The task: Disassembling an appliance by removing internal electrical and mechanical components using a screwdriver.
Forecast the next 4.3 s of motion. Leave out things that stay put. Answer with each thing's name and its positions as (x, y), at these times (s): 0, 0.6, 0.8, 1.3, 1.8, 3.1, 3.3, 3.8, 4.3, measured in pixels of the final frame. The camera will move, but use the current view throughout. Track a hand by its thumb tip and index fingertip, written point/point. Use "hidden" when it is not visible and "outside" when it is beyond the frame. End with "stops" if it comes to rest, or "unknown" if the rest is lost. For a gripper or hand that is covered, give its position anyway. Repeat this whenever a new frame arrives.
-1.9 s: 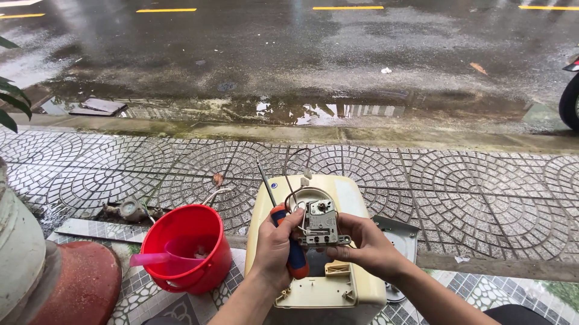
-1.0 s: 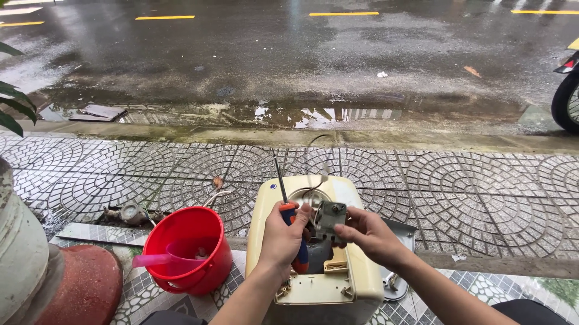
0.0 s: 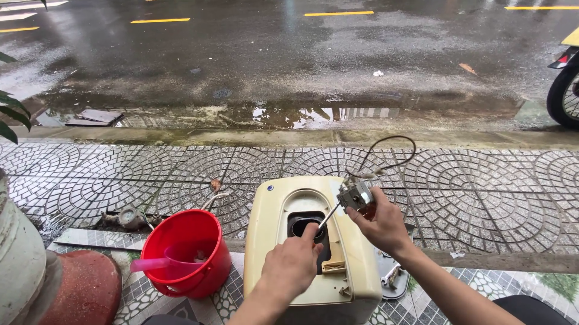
orange and blue screwdriver: (314, 234) (329, 248) (322, 250) (331, 245) (318, 219) (292, 213) (290, 212) (275, 203) (252, 200)
gray metal thermostat with wires: (356, 195) (363, 205) (362, 204) (366, 194) (333, 181) (305, 247) (305, 247) (305, 247) (301, 221)
left hand: (319, 246)/(314, 232) (337, 244)/(342, 248) (332, 249)/(332, 248) (338, 238)/(343, 241) (331, 215)/(332, 206) (307, 206)/(302, 201) (306, 206)/(301, 200) (291, 194)/(287, 190) (267, 191)/(264, 187)
right hand: (347, 210)/(358, 203) (357, 215)/(352, 199) (357, 215)/(353, 197) (359, 208)/(359, 190) (348, 212)/(341, 175) outside/(500, 186) outside/(528, 164) (316, 245)/(302, 208) (300, 228)/(301, 216)

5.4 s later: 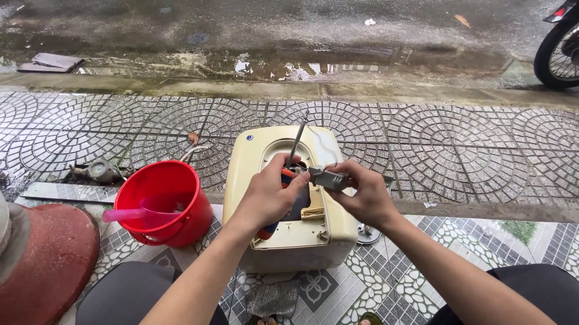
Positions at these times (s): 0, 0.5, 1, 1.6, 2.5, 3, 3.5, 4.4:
orange and blue screwdriver: (286, 172) (268, 161) (264, 156) (306, 194) (325, 219) (280, 164) (286, 171) (276, 163)
gray metal thermostat with wires: (329, 179) (343, 156) (330, 171) (363, 141) (358, 144) (361, 141) (320, 173) (315, 171)
left hand: (306, 174)/(296, 163) (283, 153)/(285, 147) (289, 155)/(284, 139) (318, 195)/(331, 171) (334, 199)/(342, 182) (303, 168)/(304, 153) (302, 168)/(304, 163) (300, 161)/(288, 162)
right hand: (327, 190)/(329, 169) (348, 161)/(337, 157) (337, 174)/(334, 167) (373, 140)/(360, 137) (359, 152)/(360, 129) (376, 137)/(365, 136) (325, 170)/(318, 163) (312, 193)/(316, 163)

